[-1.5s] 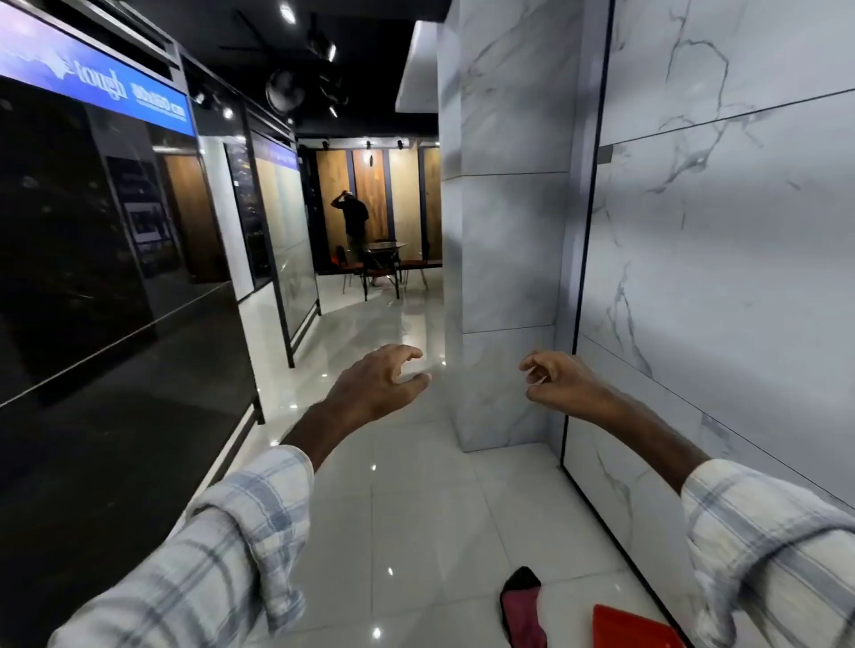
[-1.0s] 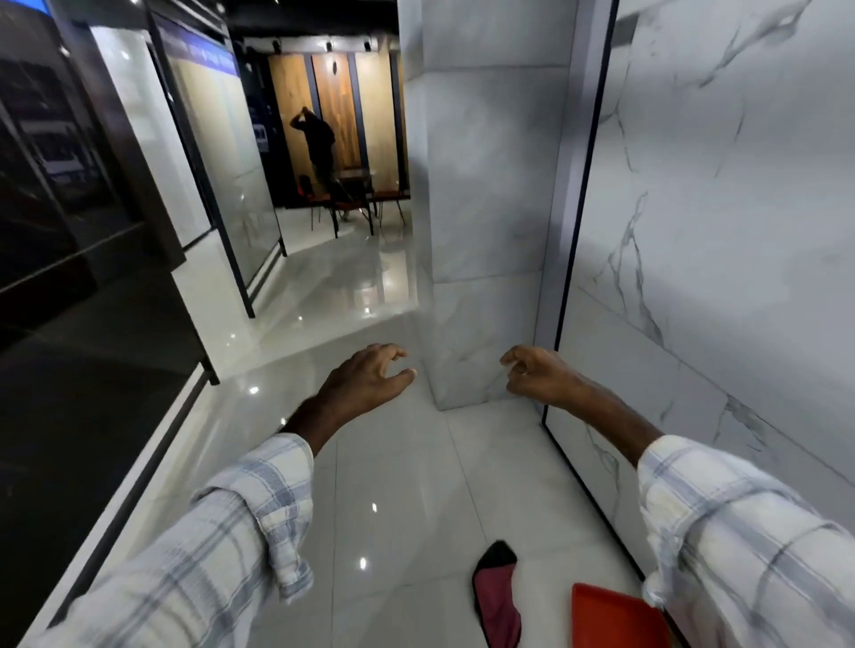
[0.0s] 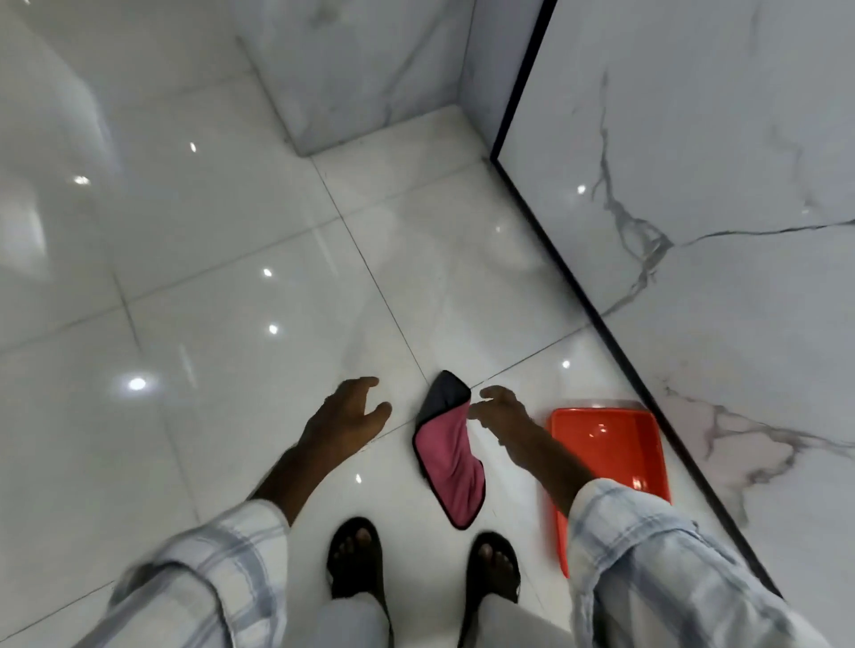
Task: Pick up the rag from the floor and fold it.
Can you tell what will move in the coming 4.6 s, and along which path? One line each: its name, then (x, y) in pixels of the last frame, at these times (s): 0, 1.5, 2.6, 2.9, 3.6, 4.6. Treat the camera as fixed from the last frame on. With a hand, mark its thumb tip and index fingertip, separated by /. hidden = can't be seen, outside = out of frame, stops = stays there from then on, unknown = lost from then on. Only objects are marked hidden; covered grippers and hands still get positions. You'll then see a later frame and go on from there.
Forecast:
pink and grey rag: (449, 452) (435, 436) hidden hidden hidden hidden
right hand: (469, 415)/(474, 401) (434, 414)/(437, 411) unknown

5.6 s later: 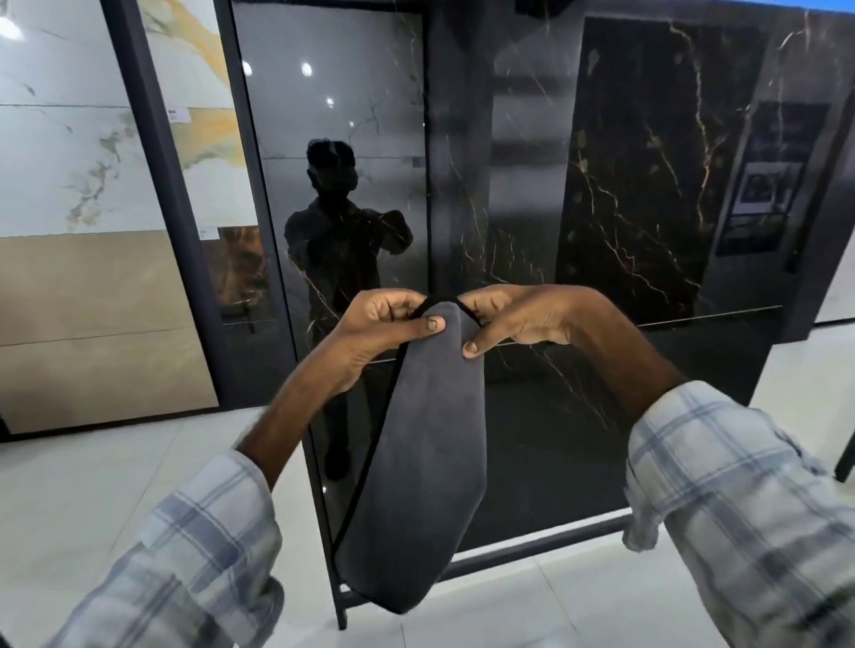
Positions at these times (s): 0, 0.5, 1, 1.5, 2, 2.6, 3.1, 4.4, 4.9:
pink and grey rag: (423, 454) (437, 370) (422, 377) (410, 373) (426, 365) (454, 468) (451, 58) (409, 350) (405, 347)
left hand: (436, 325)/(440, 315) (387, 282)/(385, 270) (368, 250)/(368, 259) (334, 253)/(331, 262) (330, 262)/(362, 271) (424, 428)/(429, 424) (391, 195)/(383, 163) (385, 272)/(387, 275) (360, 274)/(364, 274)
right hand: (468, 359)/(437, 336) (486, 295)/(489, 275) (449, 367)/(442, 359) (436, 392)/(418, 376) (462, 349)/(448, 320) (466, 437)/(465, 428) (509, 213)/(520, 187) (473, 310)/(468, 315) (437, 305)/(435, 298)

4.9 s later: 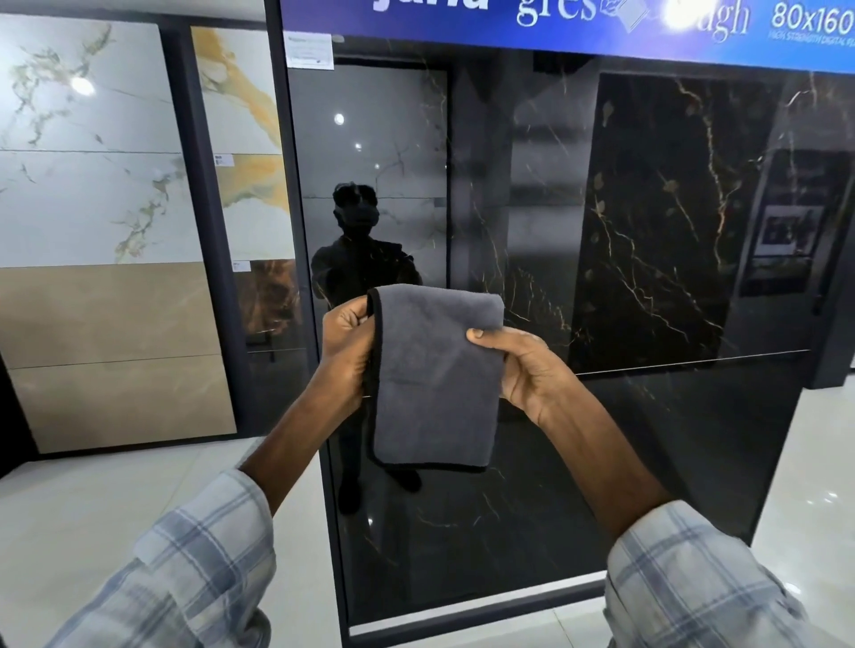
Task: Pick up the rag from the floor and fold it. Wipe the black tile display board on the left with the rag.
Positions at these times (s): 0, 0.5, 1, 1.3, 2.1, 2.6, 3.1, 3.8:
pink and grey rag: (436, 377) (466, 376) (443, 430) (454, 273) (363, 366) (327, 271) (343, 193) (314, 131)
left hand: (397, 309)/(400, 309) (418, 339)/(442, 354) (422, 385)/(420, 393) (394, 287)/(392, 274) (331, 321)/(324, 332) (296, 239)/(309, 243) (339, 181)/(339, 172) (283, 152)/(288, 139)
right hand: (466, 339)/(463, 332) (488, 324)/(489, 332) (461, 417)/(458, 410) (470, 316)/(474, 286) (365, 357)/(373, 321) (337, 261)/(358, 249) (329, 215)/(360, 168) (312, 156)/(315, 109)

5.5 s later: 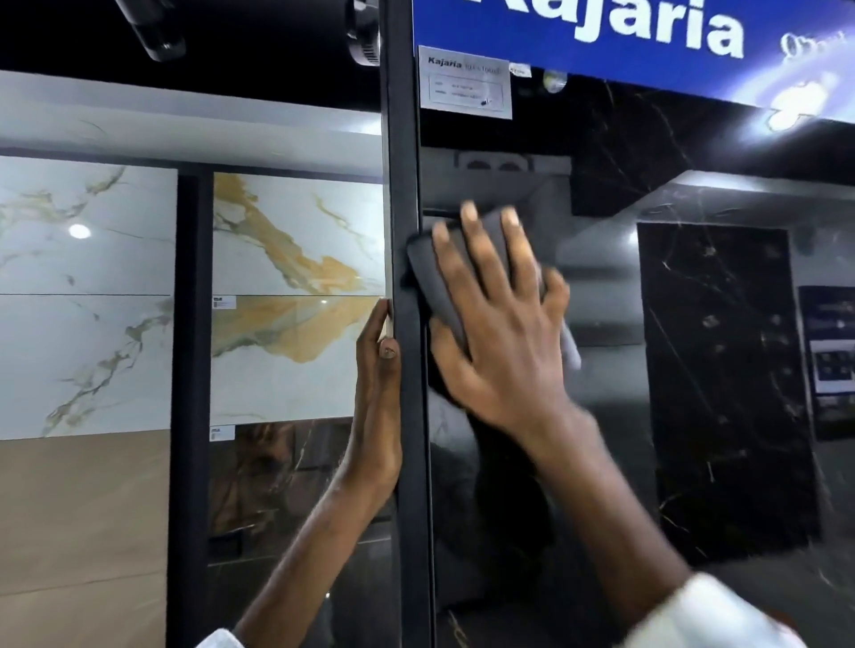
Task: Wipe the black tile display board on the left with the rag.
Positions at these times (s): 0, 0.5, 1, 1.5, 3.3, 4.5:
pink and grey rag: (488, 291) (489, 296) (494, 409) (503, 577) outside (547, 470)
right hand: (438, 342)/(449, 251) (442, 320)/(461, 232) (440, 438)/(464, 345) (444, 604)/(467, 503) outside (508, 475)/(529, 397)

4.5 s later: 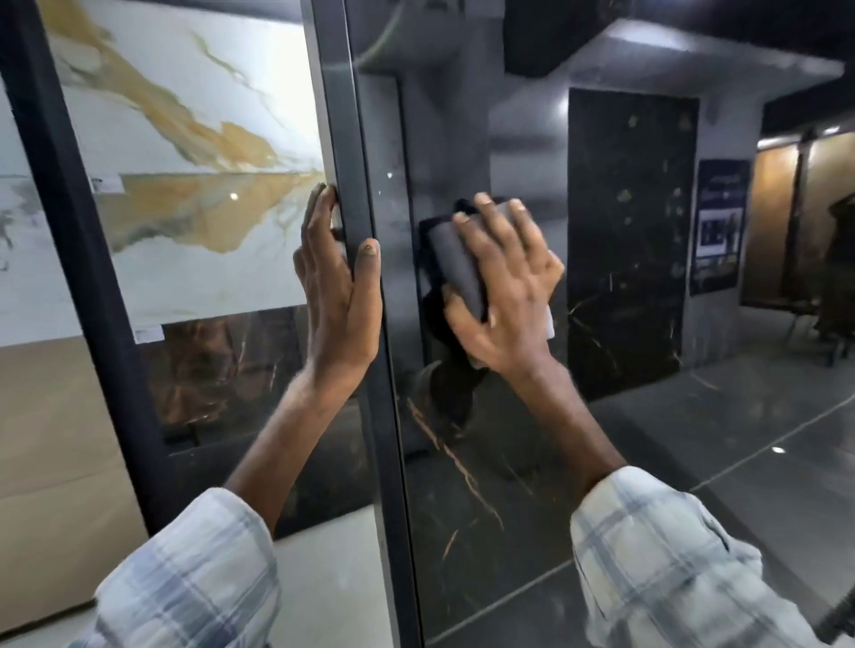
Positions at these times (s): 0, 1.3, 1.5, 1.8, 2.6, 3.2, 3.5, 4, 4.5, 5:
pink and grey rag: (484, 278) outside outside outside outside outside outside (534, 3) (597, 44) (576, 112)
left hand: (363, 241)/(328, 192) outside (422, 9)/outside (421, 25)/outside (437, 39)/outside (472, 94)/(447, 19) (471, 93)/(446, 17) (470, 94)/(444, 16) (465, 97)/(439, 20) (439, 153)/(418, 86)
right hand: (451, 285)/(468, 215) outside outside outside outside outside outside (496, 45)/outside (577, 34)/outside (533, 113)/(547, 38)

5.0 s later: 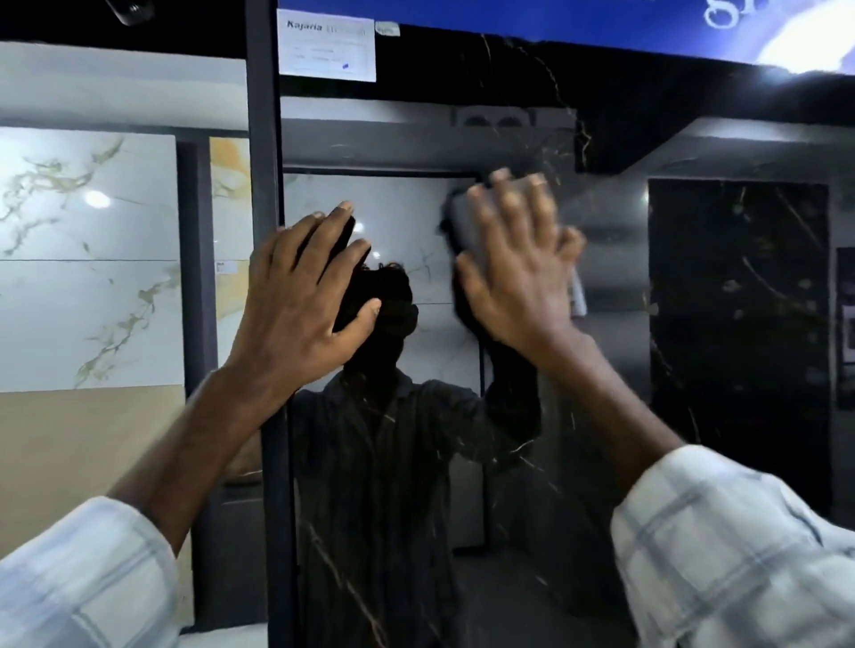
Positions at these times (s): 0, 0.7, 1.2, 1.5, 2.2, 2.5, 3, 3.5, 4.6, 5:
pink and grey rag: (512, 254) (470, 232) (390, 237) (414, 184) (320, 176) (380, 235) (368, 311) (369, 280) (348, 348) (337, 253)
left hand: (365, 292)/(348, 238) (322, 335)/(308, 283) (308, 298)/(274, 234) (302, 308)/(249, 246) (301, 353)/(264, 291) (290, 392)/(264, 338) (280, 450)/(261, 395) (282, 450)/(263, 398) (278, 465)/(261, 410) (279, 475)/(264, 419)
right hand: (463, 256)/(480, 192) (405, 248)/(419, 180) (347, 269)/(335, 202) (352, 207)/(351, 139) (277, 212)/(255, 139) (321, 264)/(322, 192) (338, 346)/(311, 290) (322, 319)/(303, 262) (308, 381)/(285, 319) (295, 271)/(278, 221)

